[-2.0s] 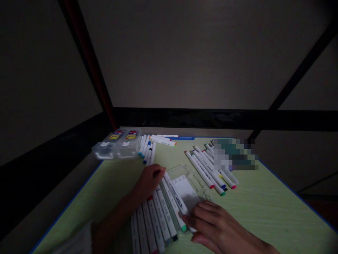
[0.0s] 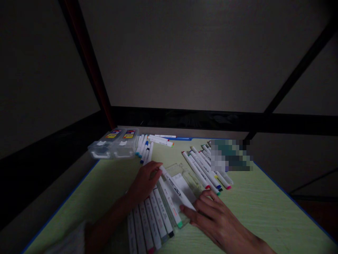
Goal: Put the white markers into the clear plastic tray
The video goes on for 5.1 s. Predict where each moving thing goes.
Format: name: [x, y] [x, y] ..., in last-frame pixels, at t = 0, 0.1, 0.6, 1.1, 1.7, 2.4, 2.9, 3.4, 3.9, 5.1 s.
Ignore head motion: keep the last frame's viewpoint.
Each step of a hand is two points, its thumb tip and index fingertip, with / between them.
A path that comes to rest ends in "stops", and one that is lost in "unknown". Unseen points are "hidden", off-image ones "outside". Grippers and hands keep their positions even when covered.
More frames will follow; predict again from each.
white marker with yellow ends: [177, 190] [177, 191] [177, 191] [178, 188] [178, 188] [191, 173] [201, 168] stops
left hand: [160, 171]/[164, 166] [160, 170]/[164, 165] [159, 169]/[163, 164] [159, 169]/[162, 163] [158, 170]/[163, 163] [159, 171]/[163, 167] [159, 172]/[164, 170] [161, 173]/[165, 173] [161, 174]/[165, 175] [161, 176]/[165, 176]
right hand: [191, 220]/[180, 209] [192, 219]/[180, 210] [195, 220]/[182, 213] [197, 218]/[184, 212] [197, 218]/[184, 212] [204, 203]/[193, 193] [208, 189]/[200, 180] [210, 185]/[203, 177] [214, 183]/[205, 175] [218, 180]/[213, 173]

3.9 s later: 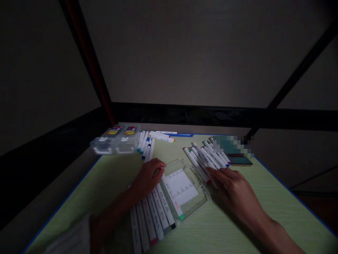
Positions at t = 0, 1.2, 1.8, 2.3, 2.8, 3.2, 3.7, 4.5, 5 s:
left hand: [163, 170]/[167, 170] [163, 171]/[167, 171] [164, 171]/[167, 172] [164, 171]/[167, 171] [155, 165]/[159, 162] [155, 166]/[156, 161] [155, 166]/[155, 162] [159, 166]/[156, 164] [159, 166]/[156, 165]
right hand: [216, 178]/[206, 170] [219, 175]/[214, 168] [220, 175]/[214, 169] [210, 181]/[205, 174] [208, 182]/[202, 176] [209, 183]/[202, 178] stops

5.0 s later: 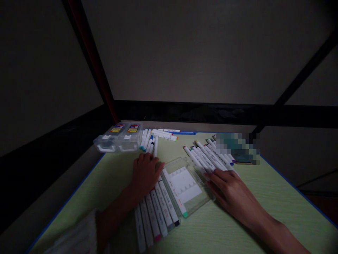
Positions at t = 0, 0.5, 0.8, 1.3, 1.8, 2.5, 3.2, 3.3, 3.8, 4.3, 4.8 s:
left hand: [162, 164]/[159, 163] [161, 164]/[158, 163] [161, 164]/[157, 163] [161, 164]/[157, 164] [161, 165]/[158, 164] [161, 165]/[158, 164] [161, 165]/[158, 163] [160, 165]/[158, 163] [159, 164]/[158, 163] [156, 162]/[157, 161] [154, 164]/[155, 160]
right hand: [211, 182]/[203, 178] [210, 184]/[205, 183] [210, 184]/[205, 184] [210, 185]/[205, 185] [209, 186]/[205, 186] [209, 185]/[203, 185] [209, 186]/[203, 186] [209, 186]/[203, 185] [209, 187]/[203, 186] [208, 187]/[206, 191] [209, 187]/[205, 189]

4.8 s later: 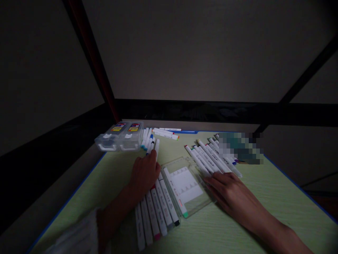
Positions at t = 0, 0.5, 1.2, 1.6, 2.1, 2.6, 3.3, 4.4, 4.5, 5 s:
white marker with pink ends: [157, 149] [158, 151] [164, 149] [168, 149] [173, 151] [180, 156] [186, 161] [191, 164] [192, 164] [196, 165]
left hand: [155, 163]/[156, 159] [157, 163]/[156, 159] [159, 161]/[159, 159] [162, 162]/[161, 161] [164, 164]/[164, 164] [166, 169]/[167, 171] [170, 173]/[170, 175] [172, 175]/[171, 177] [172, 175]/[171, 178] [173, 177]/[175, 172]
right hand: [211, 187]/[206, 189] [210, 187]/[205, 188] [210, 187]/[203, 186] [210, 187]/[204, 187] [211, 186]/[205, 187] [212, 184]/[204, 174] [213, 184]/[205, 162] [212, 185]/[205, 163] [212, 185]/[205, 162] [213, 183]/[212, 159]

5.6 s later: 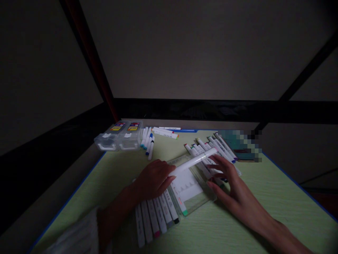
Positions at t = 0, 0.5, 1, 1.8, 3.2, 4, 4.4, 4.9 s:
white marker with pink ends: [192, 162] [193, 165] [196, 169] [204, 165] [199, 178] [198, 181] [193, 183] [191, 186]
left hand: [174, 177]/[176, 171] [177, 181]/[178, 174] [180, 188]/[180, 181] [181, 193]/[180, 180] [168, 169]/[172, 159] [168, 171]/[177, 154] [168, 169]/[176, 154] [168, 166]/[176, 155]
right hand: [211, 181]/[214, 156] [207, 192]/[203, 163] [203, 197]/[196, 169] [206, 191]/[199, 169] [209, 184]/[199, 174] [206, 191]/[199, 195] [209, 218]/[193, 191] [208, 231]/[191, 192]

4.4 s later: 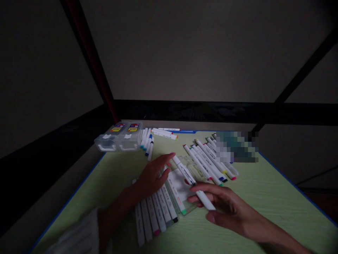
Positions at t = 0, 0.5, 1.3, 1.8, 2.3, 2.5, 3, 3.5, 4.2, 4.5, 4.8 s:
white marker with pink ends: [192, 183] [190, 186] [182, 185] stops
left hand: [167, 169]/[175, 155] [167, 166]/[176, 156] [163, 164]/[168, 157] [163, 164]/[168, 159] [163, 164]/[169, 160] [163, 164]/[169, 160] [160, 164]/[169, 161] [158, 166]/[168, 162] [163, 166]/[169, 161] stops
right hand: [207, 217]/[192, 191] [206, 229]/[190, 192] [194, 220]/[183, 189] [192, 220]/[181, 191] [191, 220]/[180, 193] [191, 219]/[179, 193] [191, 220]/[179, 193] [190, 222]/[179, 194] [191, 219]/[181, 194] stops

